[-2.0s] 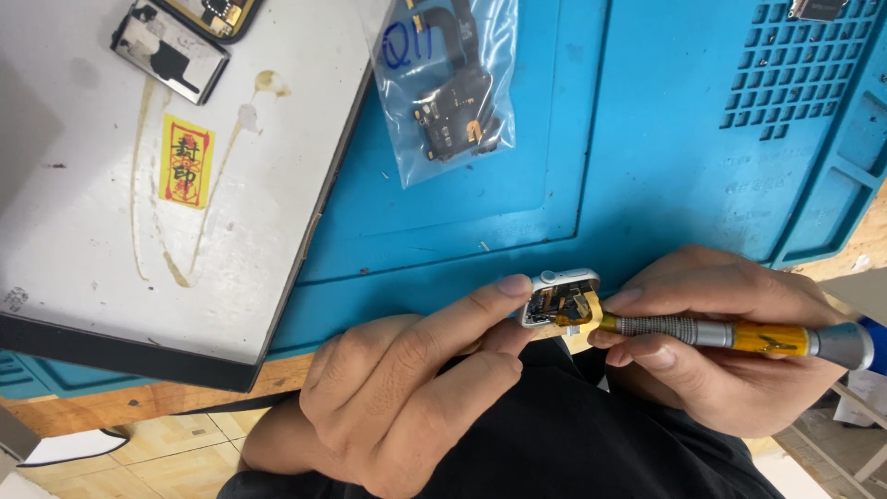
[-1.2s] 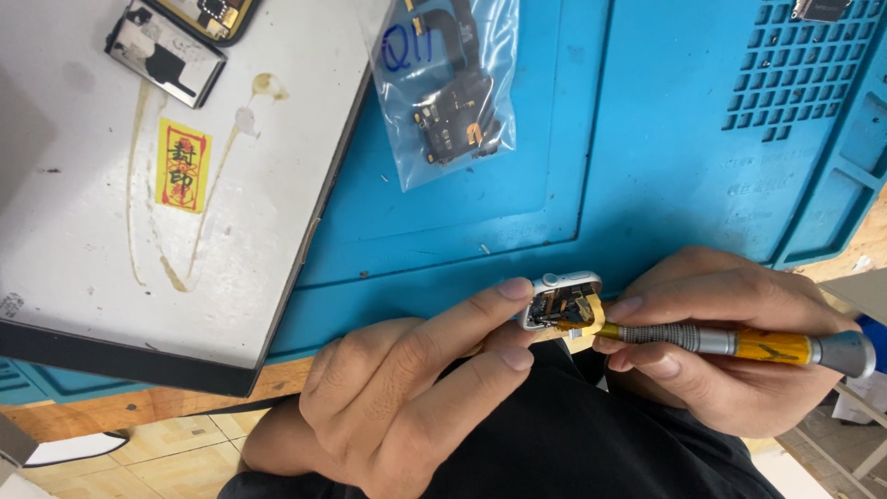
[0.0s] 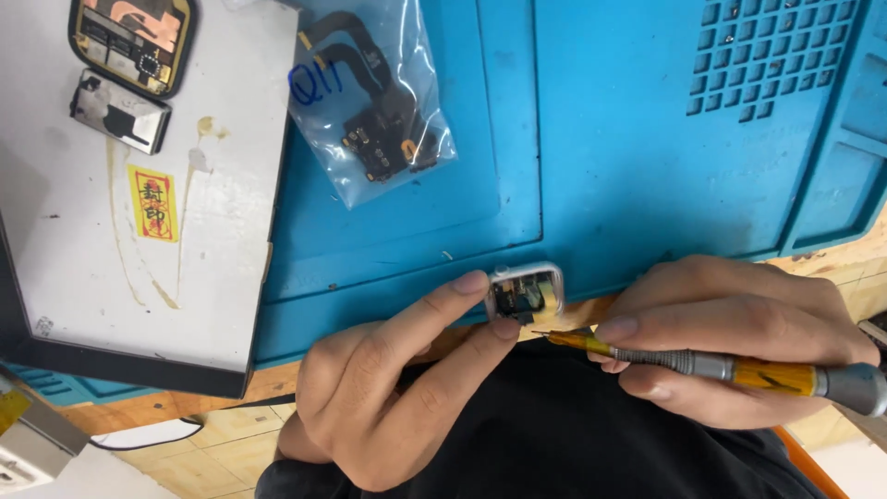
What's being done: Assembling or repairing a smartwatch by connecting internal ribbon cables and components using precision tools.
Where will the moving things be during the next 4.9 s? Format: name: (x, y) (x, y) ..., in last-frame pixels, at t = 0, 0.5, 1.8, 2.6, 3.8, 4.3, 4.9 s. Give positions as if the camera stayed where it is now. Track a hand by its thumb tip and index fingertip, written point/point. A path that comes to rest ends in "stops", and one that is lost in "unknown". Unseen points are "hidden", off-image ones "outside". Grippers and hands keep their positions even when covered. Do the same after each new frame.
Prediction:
open silver smartwatch case: (524, 294) (565, 293) (561, 309) (527, 313) outside outside (509, 368)
precision screwdriver with yellow tape: (718, 366) (746, 357) (746, 369) (720, 371) hidden hidden hidden
left hand: (493, 314)/(513, 317) (543, 317)/(553, 325) (542, 331)/(553, 332) (493, 336)/(518, 347) outside outside (408, 371)/(510, 412)
right hand: (637, 389)/(613, 327) (644, 380)/(642, 307) (654, 379)/(630, 317) (624, 377)/(615, 320) unknown

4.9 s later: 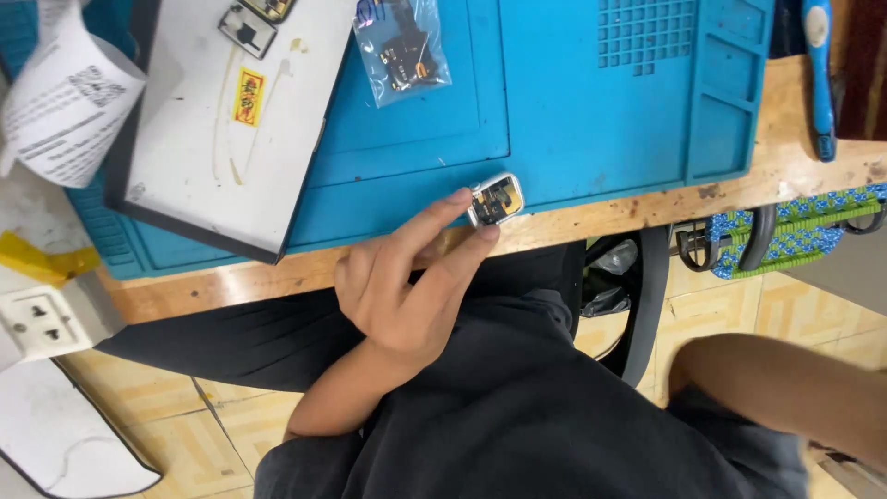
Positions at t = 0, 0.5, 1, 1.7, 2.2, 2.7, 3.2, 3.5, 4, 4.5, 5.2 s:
open silver smartwatch case: (495, 200) (480, 164) (481, 166) (483, 161) (484, 160) (483, 160) (477, 158) stops
metal tweezers with yellow-taped end: hidden (597, 192) (599, 176) (603, 179) (604, 178) (598, 173) (586, 168) (579, 166) (595, 174) (606, 176) (592, 175)
left hand: (427, 212)/(495, 226) (459, 181)/(474, 183) (458, 185)/(474, 188) (460, 179)/(476, 186) (461, 178)/(478, 186) (459, 178)/(475, 186) (455, 179)/(468, 186) (455, 179)/(465, 187) (456, 178)/(466, 182) stops
right hand: (850, 149)/(827, 138) (560, 198)/(565, 174) (567, 157)/(568, 175) (568, 167)/(567, 178) (568, 164)/(567, 184) (566, 157)/(569, 181) (557, 151)/(570, 179) (549, 151)/(568, 180) (563, 159)/(571, 181) (572, 169)/(573, 178) (559, 178)/(557, 177)

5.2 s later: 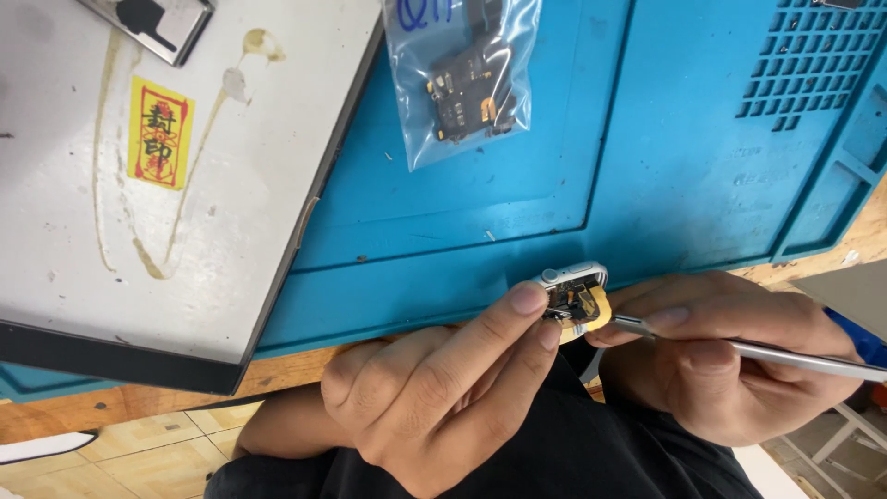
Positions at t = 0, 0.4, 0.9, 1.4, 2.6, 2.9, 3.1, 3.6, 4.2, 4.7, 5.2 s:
open silver smartwatch case: (572, 292) (572, 292) (580, 293) (581, 292) (582, 292) (585, 292) (585, 292) (588, 291) (602, 296) (630, 383) (671, 389)
metal tweezers with yellow-taped end: (746, 348) (751, 349) (757, 353) (756, 349) (765, 348) (768, 352) (769, 351) (773, 351) (800, 355) (843, 402) outside
left hand: (542, 329)/(549, 323) (545, 328)/(554, 325) (550, 324)/(560, 328) (553, 322)/(564, 324) (555, 319)/(565, 322) (557, 317)/(569, 326) (558, 313)/(569, 322) (558, 313)/(569, 322) (570, 323)/(587, 325) (589, 419)/(618, 419) (520, 410)/(670, 448)
right hand: (693, 342)/(668, 310) (709, 353)/(665, 315) (702, 347)/(669, 309) (688, 346)/(666, 303) (708, 340)/(679, 303) (704, 344)/(681, 310) (702, 339)/(679, 307) (712, 338)/(682, 308) (717, 335)/(677, 294) (714, 362)/(688, 333) (743, 421)/(727, 381)

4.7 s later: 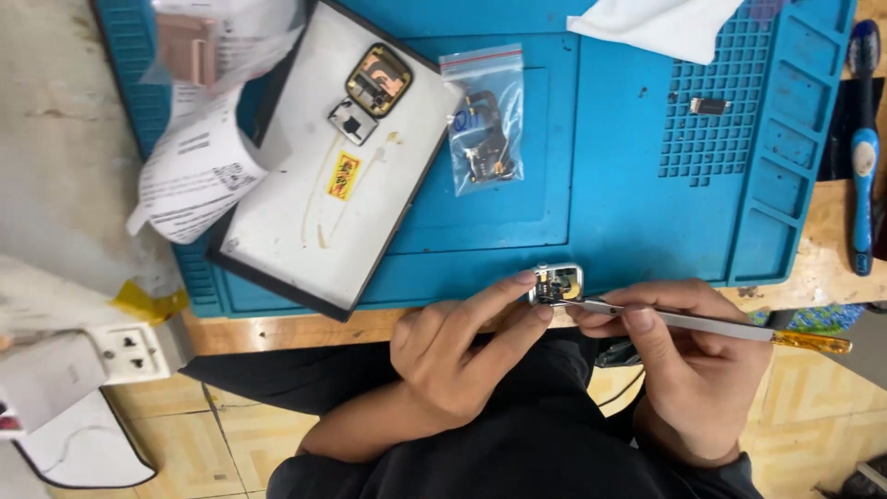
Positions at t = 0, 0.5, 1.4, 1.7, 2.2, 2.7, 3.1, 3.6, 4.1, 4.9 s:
open silver smartwatch case: (556, 284) (586, 299) (561, 263) stops
metal tweezers with yellow-taped end: (707, 324) (731, 339) (676, 303) (672, 299) (671, 300) (670, 301) (671, 299) (675, 291) stops
left hand: (535, 305)/(551, 306) (502, 309)/(584, 329) (545, 270)/(554, 275) stops
right hand: (626, 301)/(619, 292) (636, 326)/(631, 308) (618, 290)/(613, 286) (616, 289)/(613, 284) (617, 290)/(614, 287) (618, 294)/(612, 289) (618, 294)/(616, 289) (617, 285)/(616, 280) (620, 287)/(624, 285) (619, 286)/(624, 284)

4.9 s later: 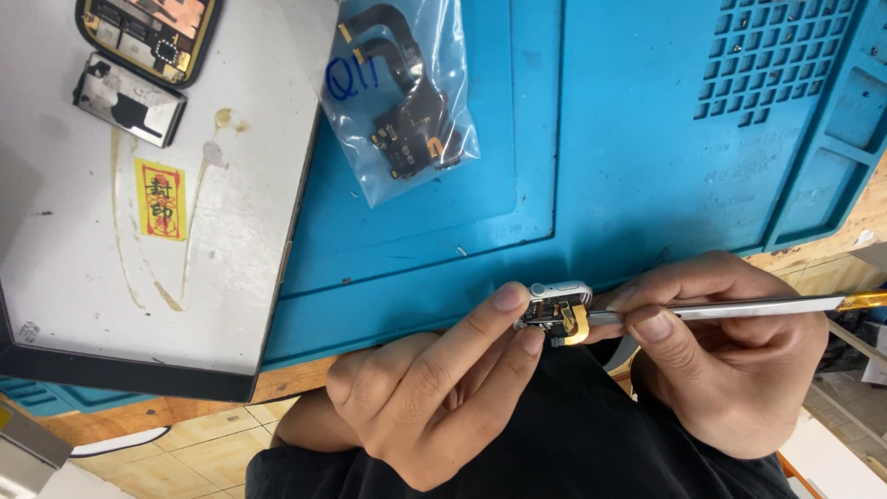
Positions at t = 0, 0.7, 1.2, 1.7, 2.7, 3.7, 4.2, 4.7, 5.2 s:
metal tweezers with yellow-taped end: (723, 309) (722, 309) (727, 317) (729, 321) (735, 331) (731, 348) (732, 341) (730, 321) (732, 298)
left hand: (523, 327)/(535, 335) (521, 326)/(535, 334) (524, 320)/(536, 328) (525, 322)/(535, 324) (526, 324)/(535, 325) (501, 333)/(517, 329) (499, 331)/(516, 326) (512, 328)/(520, 327) (521, 331)/(524, 322)
right hand: (632, 302)/(637, 291) (636, 304)/(629, 290) (650, 317)/(631, 288) (644, 326)/(635, 293) (642, 336)/(635, 295) (648, 348)/(627, 315) (645, 340)/(629, 310) (635, 323)/(629, 291) (642, 306)/(631, 278)

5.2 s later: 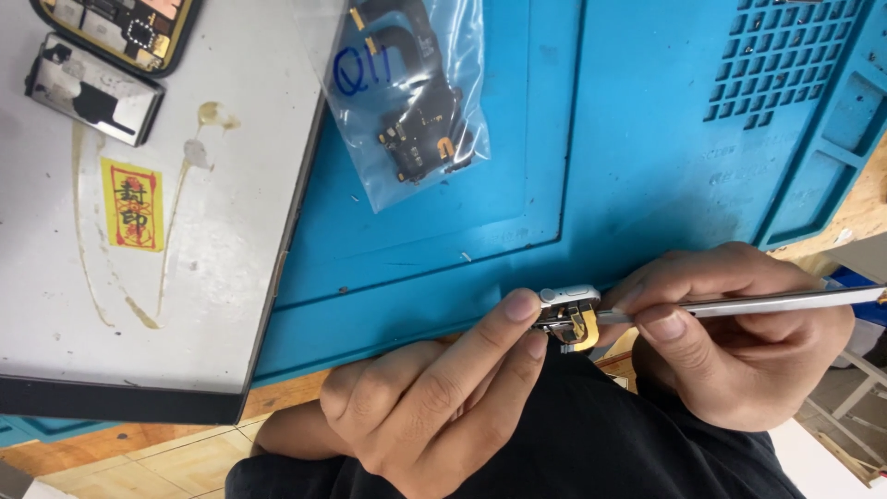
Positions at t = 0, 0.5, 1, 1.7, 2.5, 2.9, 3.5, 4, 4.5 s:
open silver smartwatch case: (565, 313) (567, 313) (562, 309) (557, 319) (562, 285) stops
metal tweezers with yellow-taped end: (740, 305) (736, 303) (743, 307) (881, 389) outside outside outside outside outside
left hand: (537, 345)/(537, 333) (536, 338)/(537, 332) (538, 327)/(544, 330) (522, 424)/(587, 434) outside outside outside outside outside
right hand: (650, 313)/(636, 284) (646, 310)/(630, 286) (656, 317)/(638, 292) (737, 374)/(698, 349) outside outside outside outside outside

